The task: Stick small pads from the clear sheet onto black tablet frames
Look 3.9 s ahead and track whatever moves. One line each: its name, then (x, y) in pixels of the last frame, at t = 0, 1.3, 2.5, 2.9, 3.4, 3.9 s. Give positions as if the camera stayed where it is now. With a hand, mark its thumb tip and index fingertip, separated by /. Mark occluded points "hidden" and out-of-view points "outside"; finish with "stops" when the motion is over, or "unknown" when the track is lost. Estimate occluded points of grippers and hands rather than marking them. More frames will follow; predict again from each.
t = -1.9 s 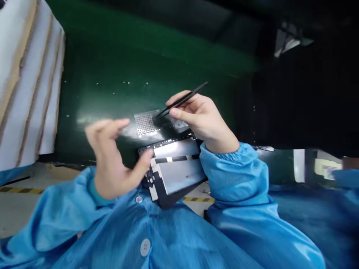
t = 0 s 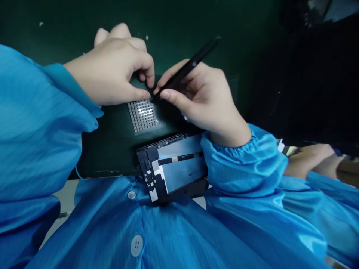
black tweezers: (186, 69) (208, 157) (250, 138) (264, 124) (186, 76) (263, 109)
left hand: (147, 97)/(144, 84) (169, 84)/(147, 84) (166, 84)/(144, 81) (170, 84)/(147, 83) (147, 95)/(145, 85) (165, 88)/(147, 86)
right hand: (156, 93)/(161, 88) (179, 147)/(183, 140) (217, 132)/(222, 129) (211, 123)/(213, 117) (160, 103)/(158, 97) (223, 108)/(223, 107)

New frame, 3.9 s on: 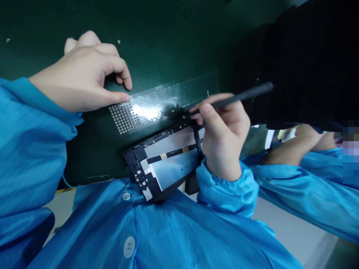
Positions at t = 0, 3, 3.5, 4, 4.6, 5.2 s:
black tweezers: (230, 100) hidden hidden hidden (298, 105) (153, 89)
black tablet frame: hidden hidden hidden (315, 225) (185, 181) (165, 159)
left hand: (140, 91)/(127, 90) outside unknown

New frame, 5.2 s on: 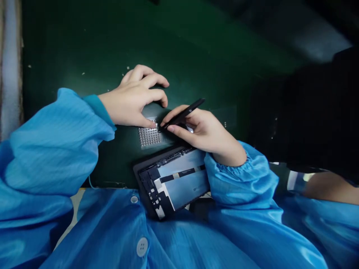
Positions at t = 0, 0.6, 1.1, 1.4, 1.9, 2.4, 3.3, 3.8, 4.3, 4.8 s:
black tweezers: (182, 114) (207, 163) (194, 180) (188, 116) (186, 118) (207, 171) (188, 121) (238, 152) (222, 124) (190, 121)
left hand: (154, 128)/(163, 109) (163, 116)/(165, 100) (178, 125)/(144, 117) (149, 120)/(145, 115) (150, 119)/(144, 116) (160, 124)/(143, 111) (161, 125)/(146, 113) unknown
right hand: (166, 130)/(163, 125) (184, 163)/(188, 153) (169, 174)/(171, 166) (167, 132)/(169, 125) (166, 134)/(169, 128) (182, 167)/(184, 163) (166, 134)/(168, 128) (215, 149)/(219, 145) (190, 137)/(190, 131) (168, 133)/(167, 130)

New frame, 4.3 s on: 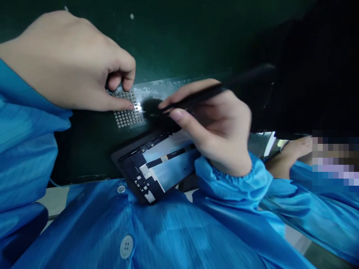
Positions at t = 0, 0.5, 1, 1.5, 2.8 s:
black tweezers: (212, 91) (171, 92) (239, 125) (223, 101) (252, 166)
black tablet frame: (164, 163) (164, 163) (164, 163) (164, 163) (166, 146)
left hand: (136, 103)/(114, 85) (128, 101)/(110, 82) unknown
right hand: (172, 114)/(172, 106) (143, 113)/(144, 109) (211, 123)/(214, 118) (177, 118)/(177, 110) (231, 163)/(233, 161)

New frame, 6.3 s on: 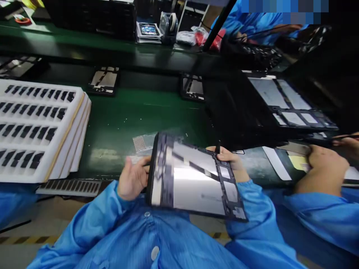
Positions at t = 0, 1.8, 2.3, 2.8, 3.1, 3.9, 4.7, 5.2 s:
black tweezers: (218, 148) (158, 133) (160, 158) (148, 129) (148, 130) (163, 156) (149, 130) (179, 142)
black tablet frame: (196, 178) (159, 164) stops
left hand: (147, 166)/(158, 166) (145, 138)/(141, 137) (144, 134)/(140, 137) stops
right hand: (209, 155)/(201, 155) (153, 141)/(151, 138) (153, 165)/(149, 156) (142, 137)/(144, 135) (142, 138)/(143, 137) (155, 160)/(152, 152) (142, 141)/(145, 137) (171, 144)/(171, 142)

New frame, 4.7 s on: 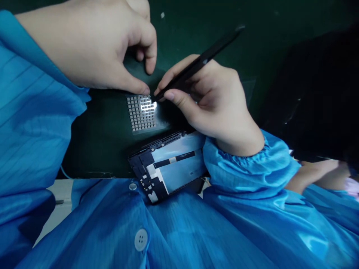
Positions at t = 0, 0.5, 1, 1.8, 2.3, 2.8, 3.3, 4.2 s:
black tweezers: (197, 64) (262, 133) (227, 87) (272, 74) (267, 130) (196, 78) (313, 92) (274, 183)
black tablet frame: (171, 164) (171, 164) (171, 164) (171, 164) (171, 164) (171, 164) (171, 164) (199, 152)
right hand: (155, 103)/(163, 86) (227, 129)/(229, 123) (198, 103)/(196, 95) (211, 97)/(209, 95) (226, 125)/(230, 122) (160, 105)/(162, 96) (258, 106)/(244, 106) (240, 171)/(249, 170)

